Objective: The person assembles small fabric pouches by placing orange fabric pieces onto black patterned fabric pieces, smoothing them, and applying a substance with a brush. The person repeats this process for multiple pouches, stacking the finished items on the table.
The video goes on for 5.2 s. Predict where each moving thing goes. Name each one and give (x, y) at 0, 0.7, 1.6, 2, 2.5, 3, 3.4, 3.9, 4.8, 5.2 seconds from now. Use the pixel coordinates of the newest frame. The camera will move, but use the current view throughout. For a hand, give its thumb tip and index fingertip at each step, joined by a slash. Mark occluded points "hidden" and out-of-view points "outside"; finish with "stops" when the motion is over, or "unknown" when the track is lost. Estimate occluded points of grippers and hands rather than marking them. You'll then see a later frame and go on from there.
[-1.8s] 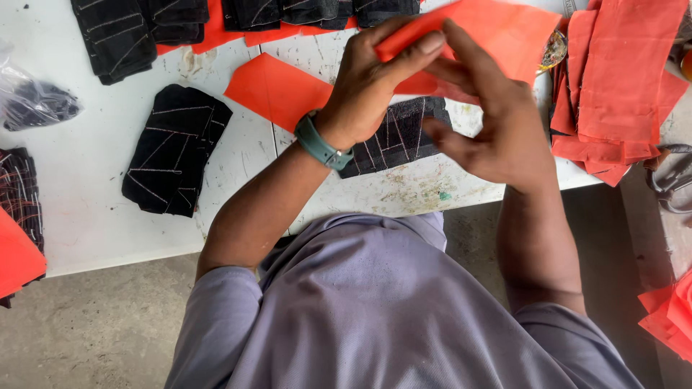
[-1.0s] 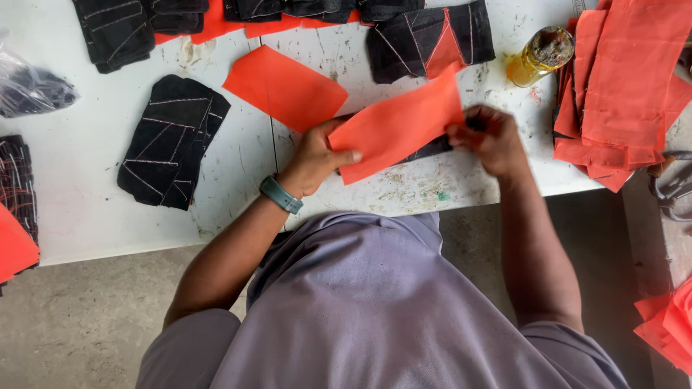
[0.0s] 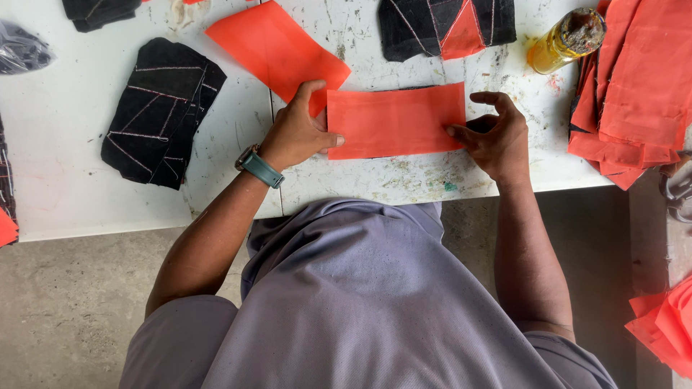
bright orange fabric strip: (278, 53) (278, 53) (278, 53) (278, 53) (278, 53) (278, 53) (278, 53) (273, 49) (265, 39) (265, 39)
left hand: (340, 141)/(320, 87) (343, 143)/(323, 96) (335, 145)/(311, 101) (317, 140)/(339, 104) (364, 169)/(382, 141) (323, 169)/(340, 142) (289, 109)/(275, 81) (288, 71)/(276, 38) (346, 88)/(340, 68) (394, 88)/(385, 78)
right hand: (451, 130)/(475, 100) (451, 131)/(477, 104) (448, 131)/(484, 98) (447, 138)/(455, 129) (427, 172)/(402, 140) (461, 171)/(448, 138) (465, 168)/(463, 142) (376, 103)/(377, 83) (425, 112)/(417, 79) (433, 98)/(434, 81)

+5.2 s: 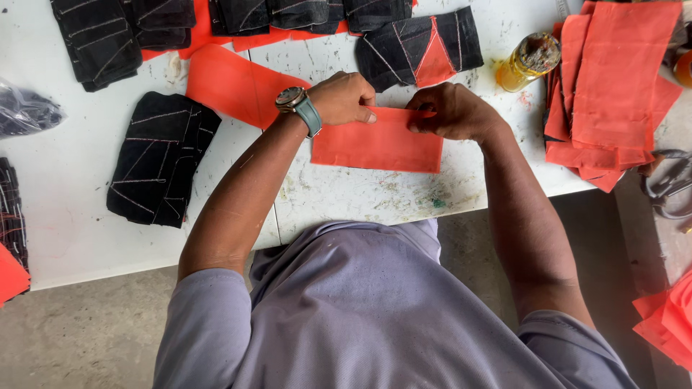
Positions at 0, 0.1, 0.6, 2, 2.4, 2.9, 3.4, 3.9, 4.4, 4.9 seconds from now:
orange fabric rectangle: (377, 142) (379, 142) (378, 144) (370, 130) (371, 132) (370, 134) (368, 130) (370, 135) (368, 136) (366, 129)
left hand: (373, 121)/(363, 112) (370, 119)/(361, 114) (367, 116)/(354, 115) (403, 142)/(401, 138) (400, 140)/(399, 136) (401, 142)/(400, 134) (406, 151)/(409, 135) (421, 160)/(430, 136) (423, 158)/(423, 118) (393, 145)/(396, 119)
right hand: (409, 128)/(409, 112) (408, 122)/(411, 115) (401, 119)/(412, 114) (434, 117)/(443, 96) (440, 115)/(457, 98) (428, 121)/(444, 98) (427, 120)/(444, 103) (430, 121)/(433, 109) (447, 122)/(445, 113) (406, 155)/(410, 118)

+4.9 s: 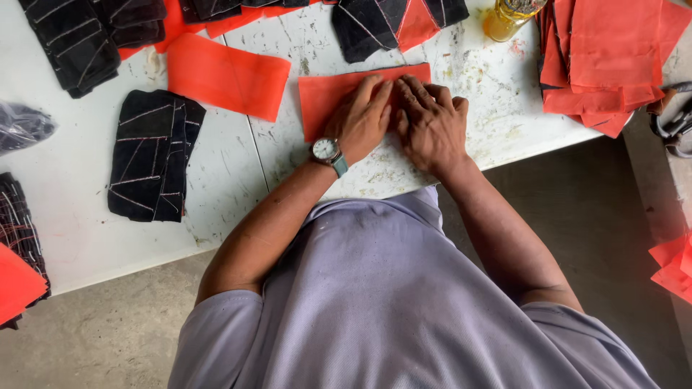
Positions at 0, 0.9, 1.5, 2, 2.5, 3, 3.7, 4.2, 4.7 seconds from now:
orange fabric rectangle: (357, 97) (392, 114) (388, 114) (395, 107) (393, 105) (387, 111) (385, 109) (388, 112) (390, 120)
yellow glass jar: (511, 15) (511, 15) (511, 15) (511, 15) (511, 15) (511, 15) (511, 15) (444, 36) (380, 62)
left hand: (388, 112)/(389, 83) (334, 98)/(317, 109) (326, 103)/(311, 109) (328, 98)/(314, 100) (331, 107)/(329, 87) (345, 135)/(337, 97) (428, 98)/(430, 69) (370, 155)/(371, 130) (384, 161)/(389, 135)
right hand: (401, 121)/(402, 80) (375, 122)/(378, 90) (368, 126)/(359, 96) (353, 138)/(330, 111) (347, 142)/(337, 105) (423, 102)/(433, 63) (525, 30)/outside (440, 80)/(462, 12) (385, 92)/(384, 39)

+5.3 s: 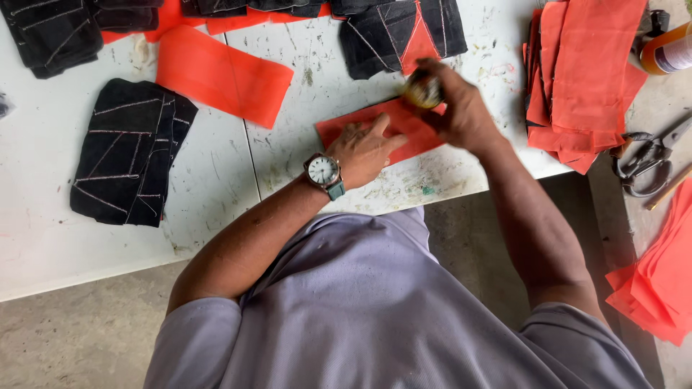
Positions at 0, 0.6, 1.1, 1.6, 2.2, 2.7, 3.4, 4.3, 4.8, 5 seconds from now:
orange fabric rectangle: (384, 132) (380, 127) (384, 124) (382, 123) (369, 133) (391, 117) (380, 120) (383, 131) (386, 119) (386, 119)
yellow glass jar: (423, 91) (440, 92) (462, 122) (458, 102) (426, 85) (316, 127) (340, 111) (445, 70) (463, 84) (468, 102)
left hand: (382, 155)/(401, 138) (388, 160)/(406, 130) (387, 160)/(405, 130) (388, 159)/(404, 130) (398, 164)/(410, 131) (418, 182)/(411, 155) (413, 182)/(412, 145) (389, 157)/(409, 140) (391, 150)/(405, 129) (399, 141)/(409, 118)
right hand: (419, 97)/(429, 46) (439, 110)/(447, 64) (454, 130)/(475, 86) (440, 125)/(458, 79) (419, 103)/(427, 53) (322, 135)/(299, 94) (354, 126)/(331, 78) (428, 94)/(439, 44) (443, 119)/(449, 73) (454, 123)/(462, 77)

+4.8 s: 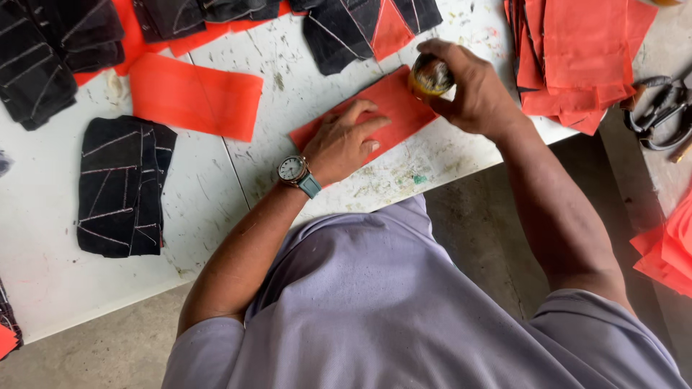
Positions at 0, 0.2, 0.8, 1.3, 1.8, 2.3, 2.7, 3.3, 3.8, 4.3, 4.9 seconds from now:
orange fabric rectangle: (367, 119) (367, 118) (387, 102) (391, 94) (390, 100) (395, 98) (393, 96) (388, 109) (385, 110) (348, 137) (351, 111)
yellow glass jar: (430, 77) (439, 94) (439, 62) (449, 69) (412, 112) (393, 133) (379, 162) (413, 119) (426, 94) (419, 155) (414, 100)
left hand: (376, 150)/(388, 126) (383, 139)/(391, 114) (370, 143)/(379, 99) (364, 143)/(376, 97) (357, 151)/(378, 96) (360, 151)/(377, 99) (361, 151)/(376, 107) (359, 158)/(375, 108) (357, 157)/(375, 108) (382, 181)/(371, 143) (371, 149)/(375, 103)
right hand: (422, 112)/(418, 65) (434, 114)/(433, 66) (424, 95)/(427, 40) (443, 95)/(457, 47) (416, 119)/(415, 70) (399, 139)/(387, 88) (390, 177)/(369, 134) (404, 150)/(396, 100) (427, 105)/(428, 52) (425, 178)/(408, 131) (403, 144)/(392, 94)

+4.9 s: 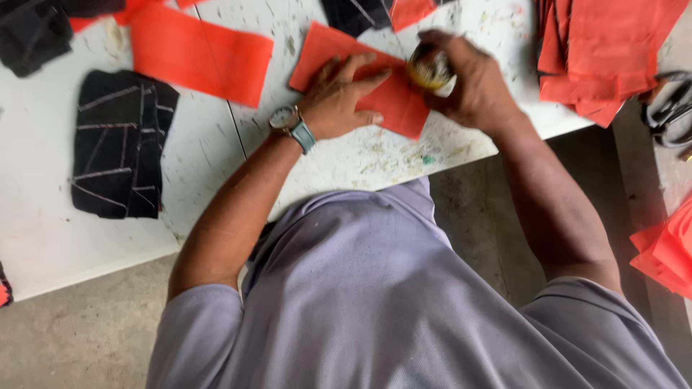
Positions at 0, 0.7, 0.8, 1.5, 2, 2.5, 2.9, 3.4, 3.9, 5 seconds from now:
orange fabric rectangle: (361, 81) (363, 83) (366, 82) (368, 78) (363, 84) (393, 83) (393, 80) (394, 78) (393, 83) (400, 129)
yellow glass jar: (430, 69) (448, 62) (445, 89) (413, 126) (429, 96) (482, 42) (461, 26) (467, 53) (425, 77) (482, 14)
left hand: (380, 123)/(386, 74) (377, 123)/(383, 70) (378, 123)/(382, 71) (379, 121)/(382, 69) (378, 123)/(384, 70) (367, 122)/(378, 73) (372, 126)/(378, 76) (369, 130)/(378, 73) (356, 136)/(380, 76) (371, 196)/(391, 159)
right hand: (414, 117)/(407, 62) (442, 95)/(441, 40) (442, 106)/(440, 49) (418, 138)/(407, 90) (422, 116)/(414, 58) (452, 83)/(476, 26) (441, 54)/(459, 10) (448, 74)/(470, 21) (410, 103)/(411, 46) (455, 47)/outside

